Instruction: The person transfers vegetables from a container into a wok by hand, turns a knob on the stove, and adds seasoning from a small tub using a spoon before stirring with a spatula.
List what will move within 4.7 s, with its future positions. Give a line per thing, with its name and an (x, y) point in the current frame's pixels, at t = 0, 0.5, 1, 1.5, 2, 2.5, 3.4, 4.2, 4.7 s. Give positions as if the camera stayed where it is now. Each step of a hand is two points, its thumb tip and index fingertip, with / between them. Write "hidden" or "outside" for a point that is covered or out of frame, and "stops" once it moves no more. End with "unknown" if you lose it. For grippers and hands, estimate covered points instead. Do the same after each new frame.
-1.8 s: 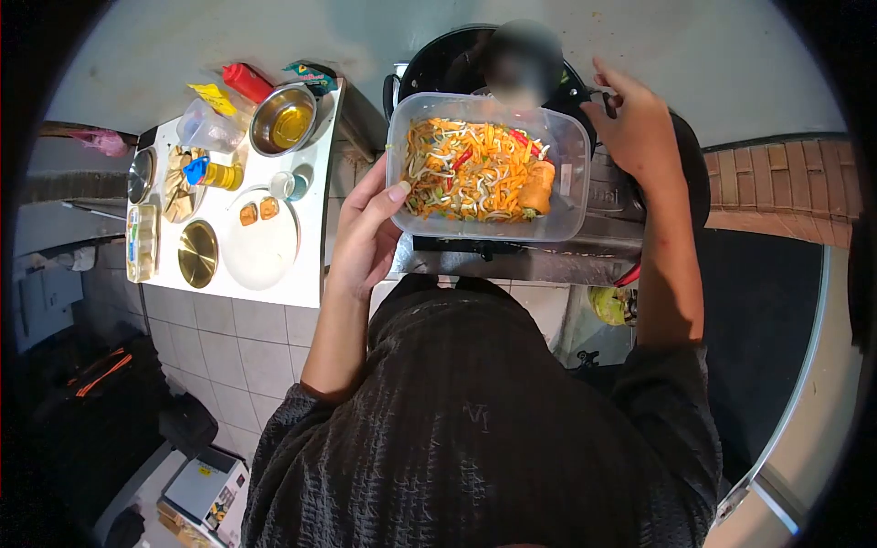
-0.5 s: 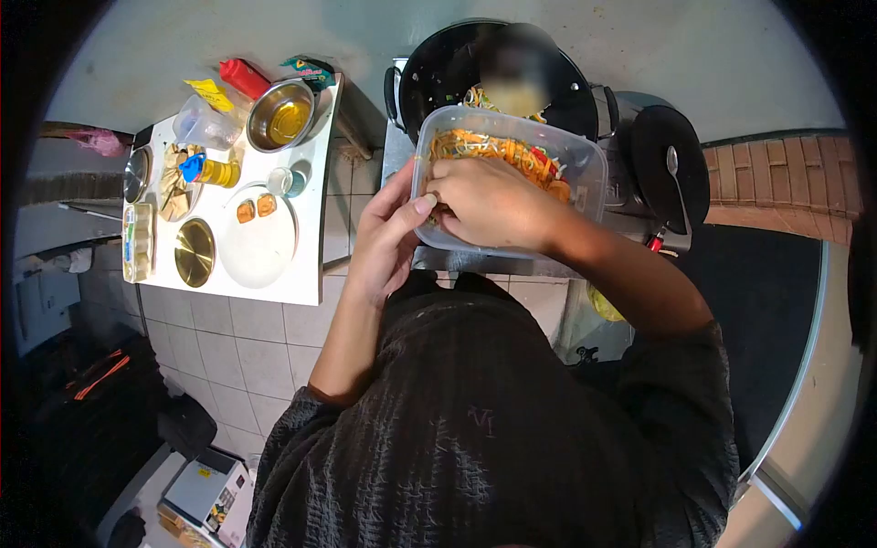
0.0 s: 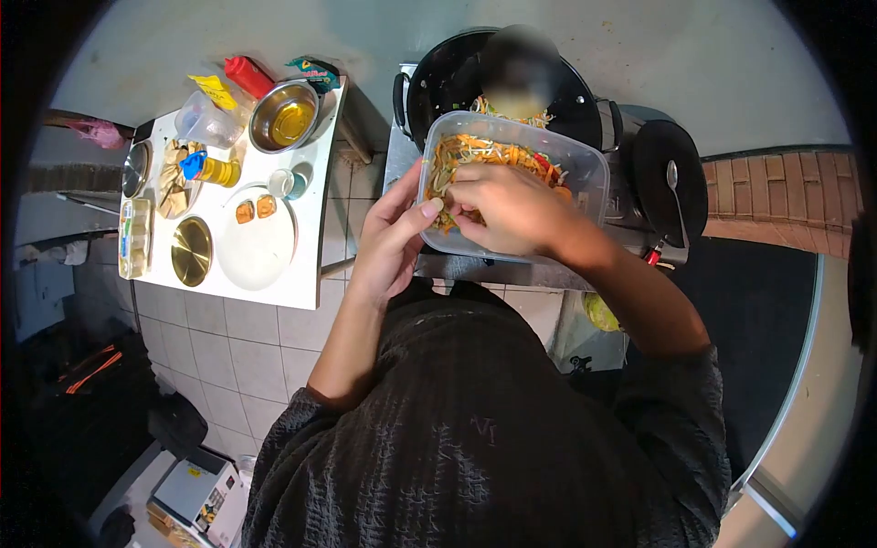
clear plastic container of vegetables: (514, 185) (518, 183) (519, 183) (529, 178) (506, 164) (499, 171) (476, 168) (509, 178) (506, 172)
left hand: (435, 202)/(431, 161) (437, 200)/(430, 158) (439, 196)/(431, 154) (449, 188)/(441, 145) (419, 178)/(422, 142) (415, 188)/(412, 151) (392, 186)/(394, 152) (427, 190)/(421, 152) (426, 180)/(424, 144)
right hand: (465, 215)/(467, 208) (462, 216)/(457, 202) (463, 213)/(457, 196) (480, 206)/(477, 192) (613, 87)/(616, 66) (476, 176)/(466, 162) (598, 99)/(597, 84) (489, 216)/(479, 214) (607, 136)/(615, 127)

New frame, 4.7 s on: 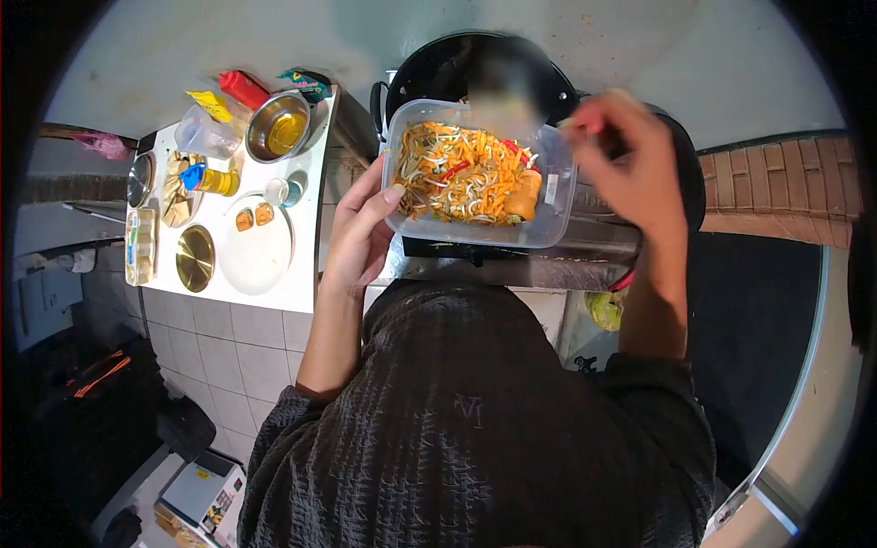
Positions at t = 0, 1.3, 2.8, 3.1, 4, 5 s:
clear plastic container of vegetables: (477, 174) (438, 168) (398, 249) (392, 287) (211, 274) (186, 260)
left hand: (395, 187)/(398, 152) (351, 195)/(353, 159) (326, 322)/(326, 279) (332, 371)/(328, 322) (181, 314)/(186, 311) (169, 290)/(173, 296)
right hand: (573, 131)/(581, 121) (379, 149)/(391, 146) (570, 105)/(578, 86) (527, 123)/(533, 104) (224, 252)/(230, 243) (186, 240)/(189, 230)

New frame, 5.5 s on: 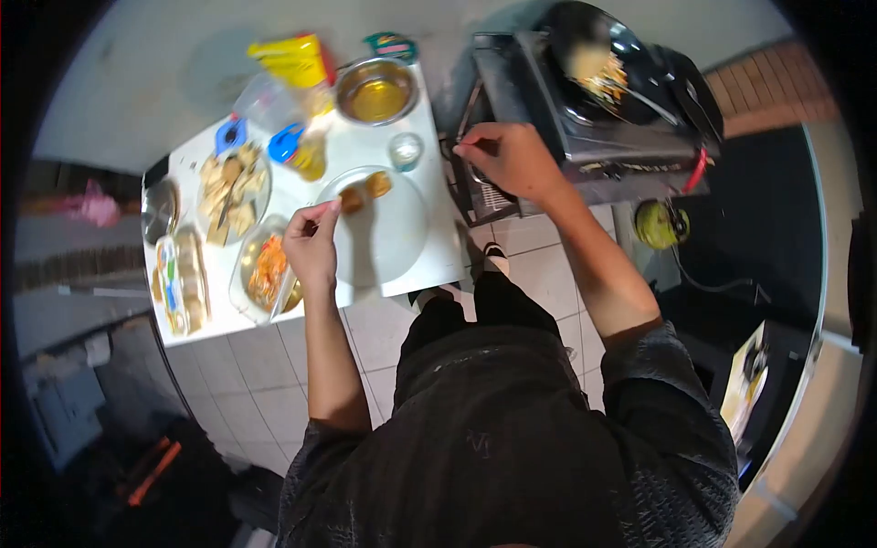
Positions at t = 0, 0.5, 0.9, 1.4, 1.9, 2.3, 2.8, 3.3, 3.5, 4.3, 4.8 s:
slotted metal spatula: (639, 97) (639, 97) (642, 90) (664, 47) (638, 45) (649, 32) (636, 59) (652, 57) (657, 48) (655, 61) (675, 61)
bunch of chopped mixed vegetables: (603, 77) (603, 77) (603, 77) (622, 63) (604, 60) (602, 60) (614, 74) (623, 72) (618, 66) (615, 66) (625, 73)
left hand: (331, 200)/(327, 204) (538, 122)/(538, 136) (598, 130)/(592, 141) (558, 72)/(552, 83) (551, 38)/(543, 54) (558, 47)/(547, 57) (561, 51)/(554, 62) (566, 52)/(558, 63) (565, 54)/(558, 65) (563, 62)/(550, 70) (618, 171)/(602, 189)
right hand: (464, 147)/(468, 143) (681, 134)/(692, 146) (658, 90)/(670, 86) (690, 60)/(690, 62) (665, 40)/(670, 42) (668, 39)/(668, 41) (661, 61)/(666, 64) (675, 54)/(677, 55) (680, 52)/(677, 53) (683, 69)/(687, 73) (697, 71)/(701, 74)

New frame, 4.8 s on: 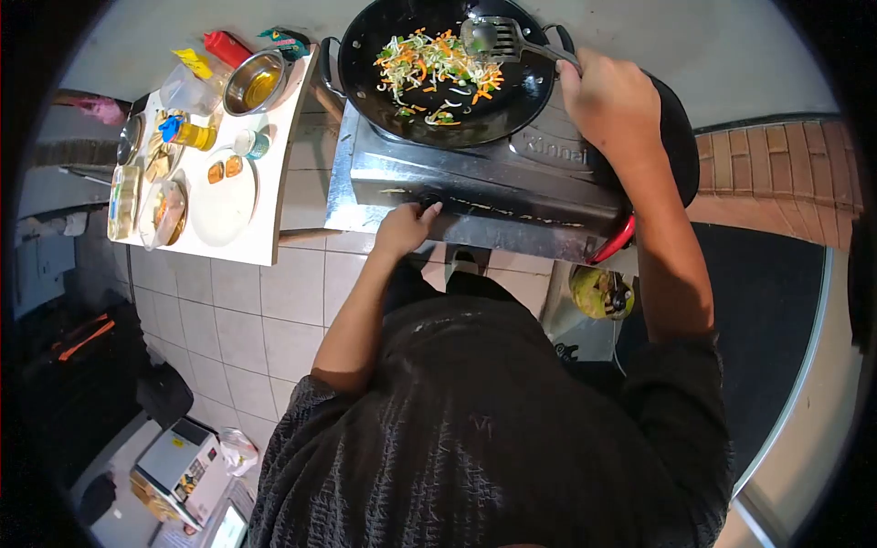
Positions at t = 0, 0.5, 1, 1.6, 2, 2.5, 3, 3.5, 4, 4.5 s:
slotted metal spatula: (534, 48) (549, 35) (476, 40) (467, 2) outside (477, 25) (490, 13) (539, 23) (452, 45) (485, 39)
bunch of chopped mixed vegetables: (436, 71) (436, 71) (421, 65) (415, 58) (426, 66) (427, 78) (425, 82) (425, 82) (406, 76) (423, 62)
left hand: (439, 204)/(422, 220) (434, 198)/(428, 220) (333, 143)/(334, 160) (334, 53)/(325, 73) (332, 38)/(327, 56) (323, 39)/(325, 56) (427, 197)/(412, 215) (425, 196)/(422, 221) (305, 52)/(313, 67) (329, 48)/(323, 57)
right hand: (565, 61)/(585, 70) (569, 35)/(585, 39) (509, 27)/(528, 25) (500, 9)/(517, 12) outside (515, 9)/(531, 12) (529, 14)/(538, 11) (568, 3)/(584, 8) (497, 47)/(514, 50) (502, 42)/(516, 51)

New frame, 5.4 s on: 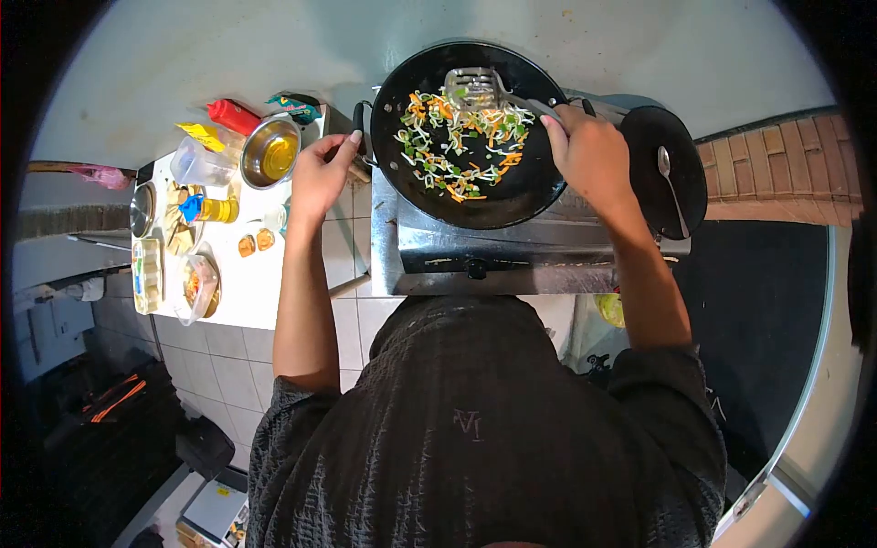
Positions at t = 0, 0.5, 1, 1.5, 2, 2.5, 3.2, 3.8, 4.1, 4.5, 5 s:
slotted metal spatula: (515, 100) (500, 127) (496, 140) (522, 130) (545, 129) (553, 114) (501, 80) (228, 206) (206, 238) (235, 187) (236, 156)
left hand: (357, 132)/(356, 145) (356, 130)/(357, 147) (351, 133)/(355, 150) (337, 133)/(342, 149) (340, 148)/(346, 165) (345, 151)/(352, 168) (314, 185)/(325, 197) (199, 314)/(213, 317) (187, 343)/(201, 344) (190, 322)/(204, 325) (188, 316)/(201, 319)
right hand: (548, 115)/(564, 123) (541, 125)/(549, 130) (537, 134)/(545, 140) (573, 126)/(583, 134) (600, 122)/(609, 135) (605, 111)/(613, 124) (577, 65)/(588, 88) (234, 175)/(265, 179) (207, 217)/(230, 214) (241, 171)/(261, 178) (242, 166)/(264, 161)

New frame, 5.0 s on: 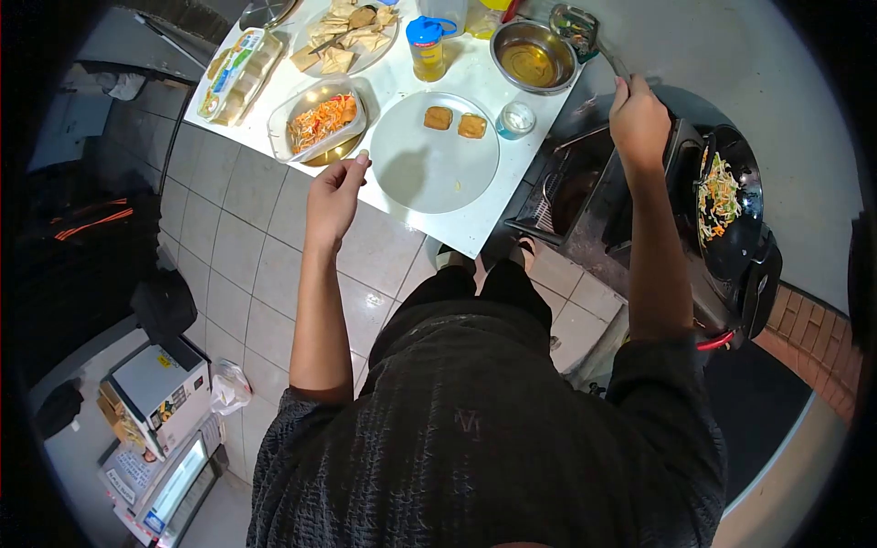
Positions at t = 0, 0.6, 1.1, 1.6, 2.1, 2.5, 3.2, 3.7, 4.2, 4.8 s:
slotted metal spatula: (607, 56) (771, 258) (777, 222) (764, 246) (761, 245) (753, 225) (758, 244) (783, 260) (761, 244) (762, 247)
bunch of chopped mixed vegetables: (718, 197) (718, 197) (718, 197) (724, 225) (730, 209) (734, 210) (719, 219) (731, 219) (722, 212) (718, 208)
left hand: (365, 153)/(368, 168) (592, 137)/(576, 149) (707, 158)/(685, 151) (715, 156)/(691, 147) (703, 155)/(688, 148) (704, 155)/(691, 151) (708, 159)/(694, 156) (710, 162)/(697, 159) (710, 165)/(696, 161) (684, 195)/(667, 196)
right hand: (618, 76)/(628, 91) (790, 268)/(788, 275) (783, 232)/(784, 231) (779, 256)/(776, 257) (765, 259)/(765, 264) (768, 236)/(764, 241) (766, 257)/(765, 260) (791, 264)/(789, 266) (770, 251)/(769, 255) (769, 260)/(767, 263)

